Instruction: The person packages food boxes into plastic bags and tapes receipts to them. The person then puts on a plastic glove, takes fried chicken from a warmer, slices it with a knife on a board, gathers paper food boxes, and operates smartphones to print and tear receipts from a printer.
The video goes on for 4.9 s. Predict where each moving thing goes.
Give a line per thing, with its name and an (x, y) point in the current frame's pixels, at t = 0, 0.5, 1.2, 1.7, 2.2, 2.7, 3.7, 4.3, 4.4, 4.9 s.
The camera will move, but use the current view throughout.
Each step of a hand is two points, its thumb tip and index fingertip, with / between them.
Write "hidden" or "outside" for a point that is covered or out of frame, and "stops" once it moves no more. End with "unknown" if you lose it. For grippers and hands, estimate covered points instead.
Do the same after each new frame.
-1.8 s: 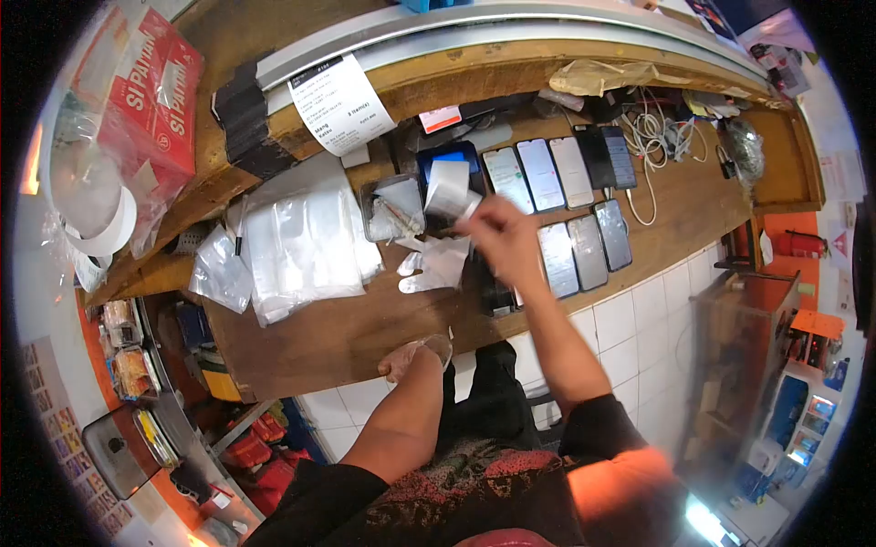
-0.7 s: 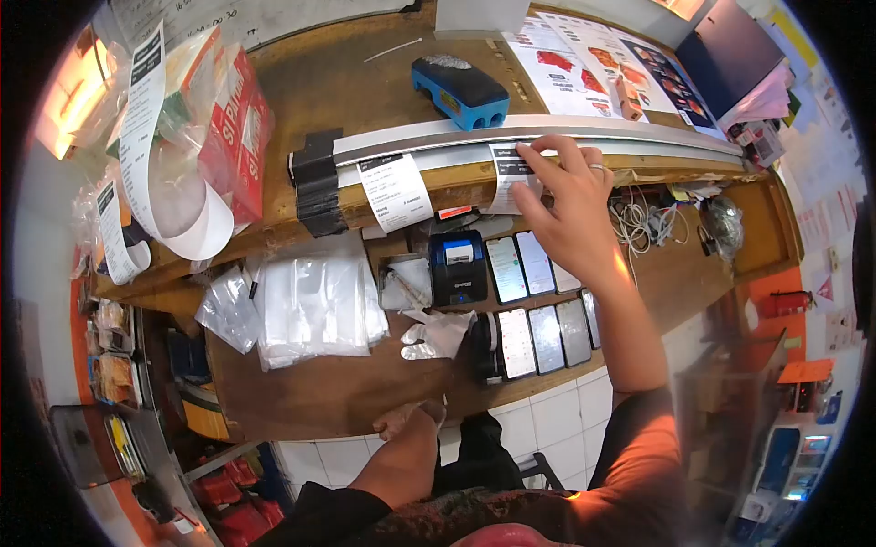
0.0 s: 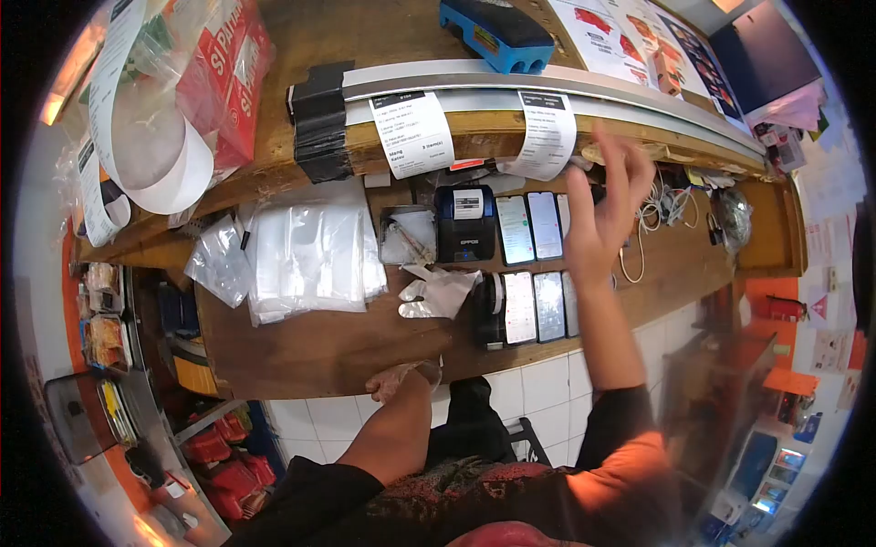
white printed order receipt: (468, 205) (468, 205) (469, 195) (470, 198) (473, 201) (364, 417) outside hidden hidden hidden
left hand: (398, 374)/(375, 392) (382, 369)/(379, 382) (388, 368)/(375, 387) (369, 383)/(378, 389) (367, 385)/(377, 389) (383, 440)/(379, 429) outside unknown
right hand: (571, 172)/(592, 136) (477, 229)/(485, 190) (479, 199)/(486, 199) (482, 191)/(490, 190) (488, 188)/(497, 187) (379, 411)/(372, 403) outside outside outside outside

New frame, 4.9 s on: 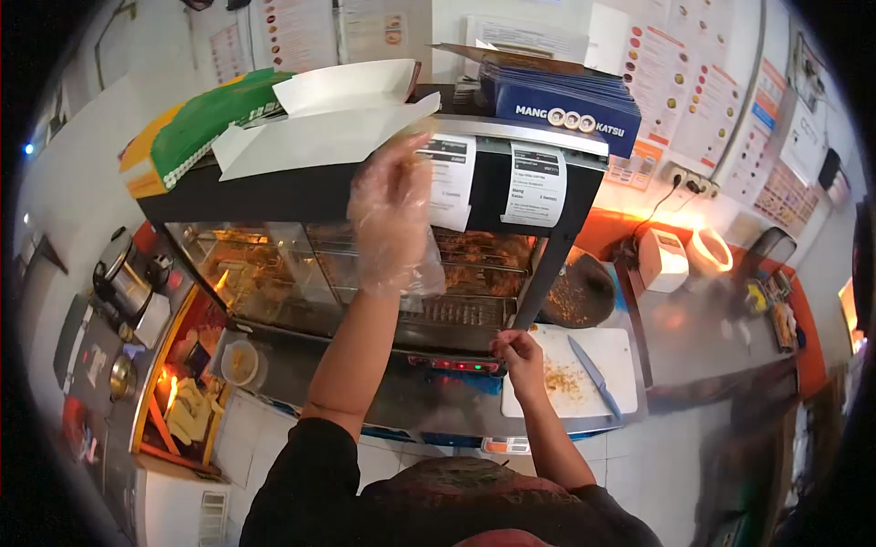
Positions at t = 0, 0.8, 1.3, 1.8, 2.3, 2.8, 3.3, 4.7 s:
white printed order receipt: (449, 181) (481, 182) (458, 197) stops
sliding glass warmer door: (452, 294) (452, 294) (434, 289) (358, 278) (329, 270) stops
left hand: (431, 168)/(428, 141) (461, 179)/(469, 135) (433, 189)/(452, 123) (366, 321)/(374, 287) (424, 307)/(429, 281) (446, 201)/(442, 187) (405, 178)/(402, 171) (458, 198)/(469, 198)
right hand: (500, 344)/(498, 340) (472, 345)/(501, 318) (456, 344)/(495, 316) (417, 348)/(423, 320) (404, 375)/(396, 358) (456, 397)/(454, 379) (470, 399)/(468, 385) (504, 400)/(502, 391)

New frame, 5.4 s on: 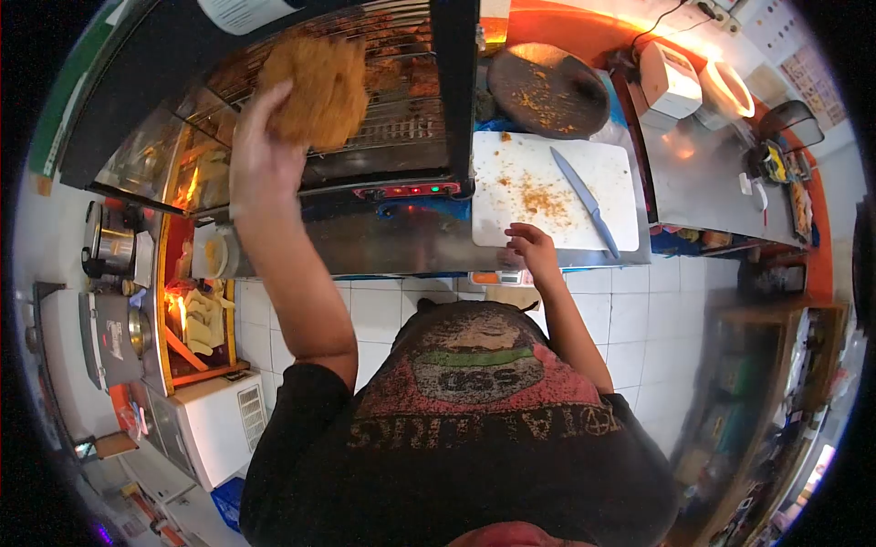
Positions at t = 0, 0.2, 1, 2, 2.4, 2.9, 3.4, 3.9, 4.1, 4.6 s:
craggy fried chicken cutlet: (315, 90) (405, 188) (513, 188) stops
golden fried chicken cutlet: hidden hidden hidden hidden hidden hidden (274, 45) (291, 44) (298, 45) (368, 155)
left hand: (276, 82)/(288, 75) (377, 181)/(385, 167) (393, 117)/(397, 103) (260, 65)/(253, 53) (250, 47)/(241, 36) (228, 19)/(216, 9) (265, 28)/(271, 5) (284, 64)/(286, 45) (286, 70)/(286, 53) (363, 201)/(395, 99)
right hand: (514, 239)/(510, 226) (557, 242)/(554, 230) (576, 264)/(575, 256) (550, 249)/(549, 240) (543, 250)/(541, 240) (545, 254)/(544, 244) (539, 258)/(537, 250) (521, 261)/(519, 252) (516, 263)/(513, 254) (537, 264)/(533, 258)

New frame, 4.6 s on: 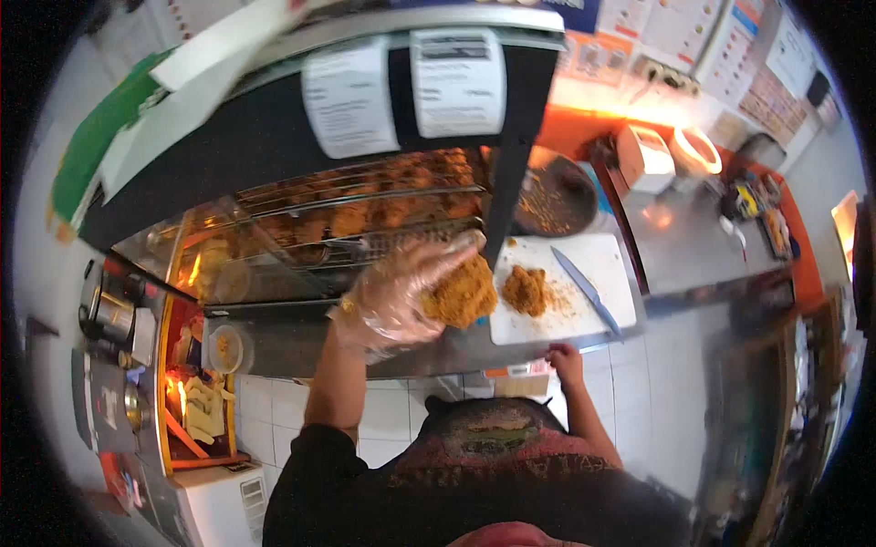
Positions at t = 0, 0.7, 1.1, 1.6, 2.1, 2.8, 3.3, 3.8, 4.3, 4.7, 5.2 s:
golden fried chicken cutlet: (461, 290) (584, 268) (618, 258) (625, 274) (614, 276) (617, 273) (616, 273) (607, 278) (613, 275) stops
blue kitchen knife: (598, 286) (615, 281) (636, 286) (612, 282) (604, 290) (604, 294) (603, 290) (595, 297) (611, 290) (620, 276) (612, 282)
left hand: (437, 321)/(475, 242) (582, 280)/(575, 249) (612, 274)/(607, 239) (608, 265)/(613, 246) (594, 268)/(600, 254) (593, 273)/(603, 261) (592, 263)/(605, 253) (583, 271)/(591, 263) (602, 263)/(610, 253) (610, 256)/(623, 244) (608, 261)/(614, 247)
right hand: (552, 353)/(548, 349) (631, 316)/(636, 305) (648, 319)/(651, 311) (630, 298)/(628, 310) (618, 303)/(619, 316) (617, 310)/(618, 326) (616, 307)/(615, 323) (607, 311)/(609, 325) (624, 305)/(626, 318) (633, 297)/(634, 309) (626, 302)/(626, 316)

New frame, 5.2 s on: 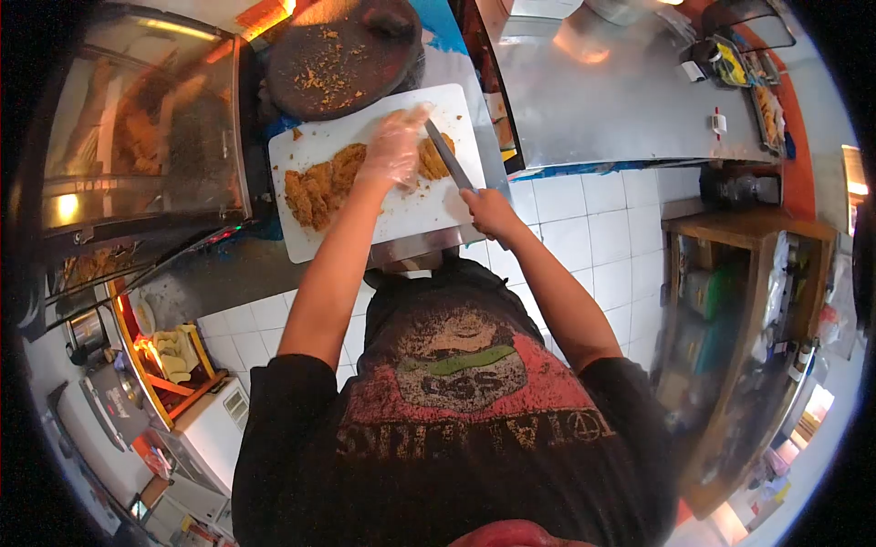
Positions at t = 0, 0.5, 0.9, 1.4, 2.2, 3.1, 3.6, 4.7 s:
golden fried chicken cutlet: (435, 156) (419, 164) (426, 166) stops
golden fried chicken cutlet: (349, 165) (349, 165) (358, 158) (371, 182) (374, 184) (366, 187) (370, 182) (377, 184)
blue kitchen knife: (449, 159) (459, 159) (466, 149) (405, 192) (375, 195) (355, 212) (363, 221) (390, 190)
left hand: (411, 139)/(426, 113) (420, 194)/(390, 170) (366, 169)/(343, 140) (367, 204)/(344, 165) (323, 185)/(337, 156) (314, 190)/(328, 163) (319, 197)/(331, 176) (349, 171)/(371, 143)
right hand: (462, 192)/(472, 209) (480, 194)/(490, 204) (482, 188)/(493, 193) (416, 209)/(423, 226) (395, 211)/(412, 228) (372, 239)/(388, 260) (375, 241)/(392, 260) (403, 218)/(415, 237)

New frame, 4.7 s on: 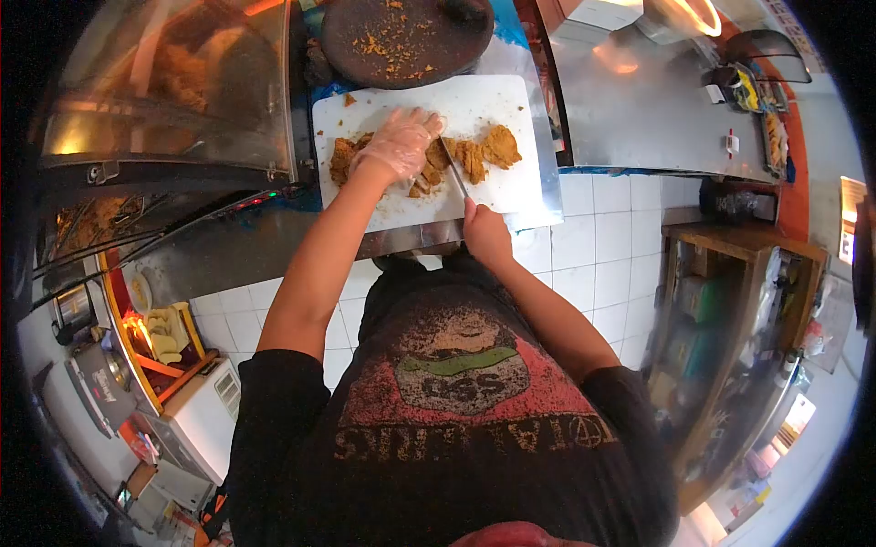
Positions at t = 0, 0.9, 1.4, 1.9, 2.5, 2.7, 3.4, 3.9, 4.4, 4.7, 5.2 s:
blue kitchen knife: (454, 170) (481, 94) (494, 102) stops
stack of orange, white and yellow paper food boxes: hidden hidden (535, 159) (535, 159) (539, 158) (543, 161) (543, 178) (562, 189) (667, 253) (684, 228) (614, 225)
left hand: (418, 145)/(443, 120) (451, 255)/(464, 223) (560, 282)/(569, 272) (510, 164)/(511, 157) (533, 159)/(518, 152) (537, 166)/(524, 154) (549, 185)/(545, 155) (577, 196)/(577, 166) (681, 266)/(691, 223) (692, 250)/(701, 187) (612, 218)/(602, 179)
right hand: (469, 199)/(475, 220) (527, 119)/(522, 103) (605, 233)/(601, 231) (564, 193)/(561, 193) (559, 162)/(550, 163) (560, 166)/(551, 166) (548, 183)/(537, 175) (553, 202)/(547, 195) (655, 246)/(643, 236) (668, 220)/(647, 208) (654, 221)/(631, 161)

